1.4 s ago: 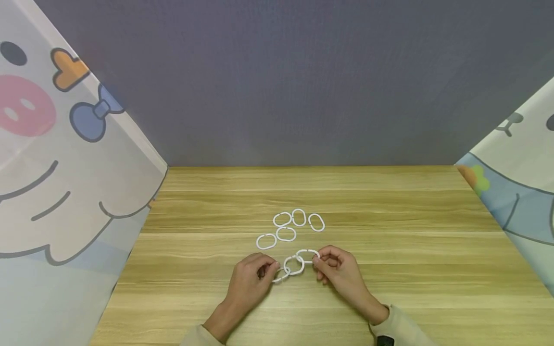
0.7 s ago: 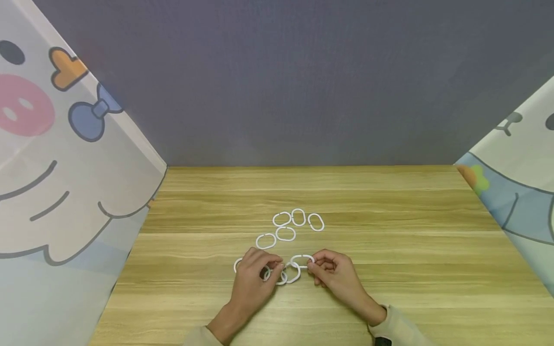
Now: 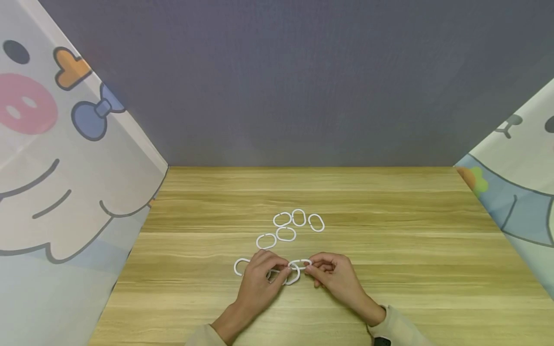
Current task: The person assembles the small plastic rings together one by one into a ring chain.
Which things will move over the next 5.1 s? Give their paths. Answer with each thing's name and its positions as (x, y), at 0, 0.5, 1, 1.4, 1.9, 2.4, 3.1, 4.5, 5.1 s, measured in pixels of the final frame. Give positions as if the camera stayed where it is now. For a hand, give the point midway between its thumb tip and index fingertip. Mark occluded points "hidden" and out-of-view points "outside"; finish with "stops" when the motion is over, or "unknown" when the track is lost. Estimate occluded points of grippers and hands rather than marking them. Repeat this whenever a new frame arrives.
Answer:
white plastic ring: (316, 223) (316, 223) (316, 223) (316, 223) (316, 223) (316, 223) (318, 227) (317, 240) (312, 250)
right hand: (305, 274) (310, 267) (319, 244) (319, 232) (318, 228) (316, 225) (317, 232) (318, 246) (313, 256)

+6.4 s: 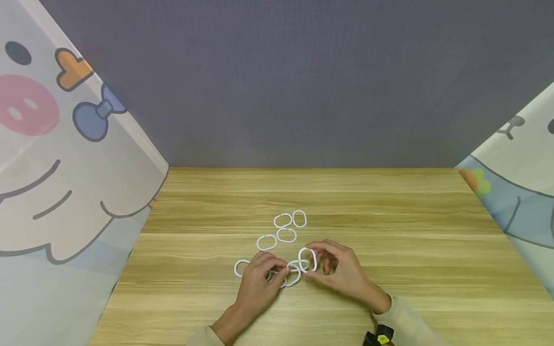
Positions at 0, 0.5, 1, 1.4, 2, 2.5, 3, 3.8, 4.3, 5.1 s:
white plastic ring: (308, 260) (308, 262) (311, 258) (314, 259) (315, 259) (315, 257) (316, 259) (306, 267) (303, 270) (301, 271)
right hand: (306, 267) (306, 269) (310, 264) (315, 256) (319, 256) (322, 255) (323, 257) (315, 268) (312, 273) (312, 273)

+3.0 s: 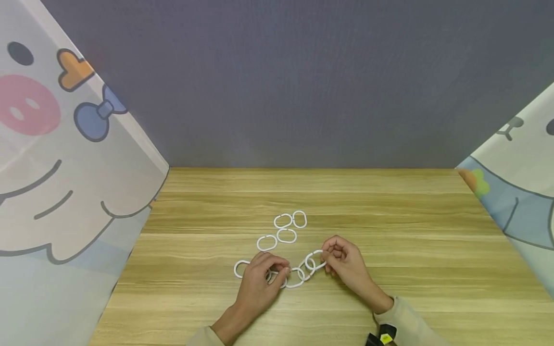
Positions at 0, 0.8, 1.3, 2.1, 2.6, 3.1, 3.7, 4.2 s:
white plastic ring: (316, 259) (306, 267) (303, 270) stops
right hand: (323, 258) (316, 269) (312, 273) (312, 273) (315, 257) (313, 239) (306, 229) (303, 223)

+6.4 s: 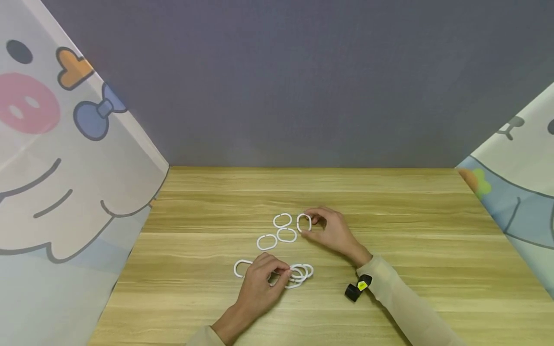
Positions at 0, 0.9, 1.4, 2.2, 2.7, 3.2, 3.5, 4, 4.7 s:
white plastic ring: (304, 224) (307, 239) (310, 249) (310, 263) (310, 265) (310, 265) (315, 266) (315, 273) (312, 265)
right hand: (303, 227) (305, 243) (310, 254) (309, 270) (308, 274) (309, 272) (316, 266) (315, 269) (320, 268)

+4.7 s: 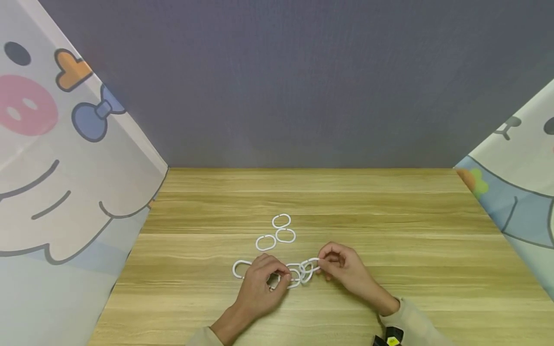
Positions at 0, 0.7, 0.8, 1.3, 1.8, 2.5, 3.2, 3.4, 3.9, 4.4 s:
white plastic ring: (311, 265) (301, 271) stops
white plastic ring: (286, 235) (286, 235) (286, 235) (286, 235) (286, 235) (286, 235) (297, 239) stops
right hand: (319, 268) (312, 276) (312, 276) (314, 264) (311, 247) (298, 244) stops

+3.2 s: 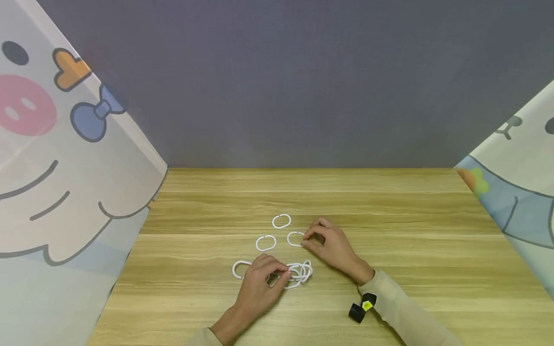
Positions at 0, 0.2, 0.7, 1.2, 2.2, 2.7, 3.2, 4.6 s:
white plastic ring: (297, 239) (297, 239) (297, 239) (299, 240) (304, 232) (310, 239) (314, 247) (316, 260)
right hand: (303, 246) (302, 243) (299, 243) (301, 246) (310, 241) (316, 242) (321, 251) (319, 263)

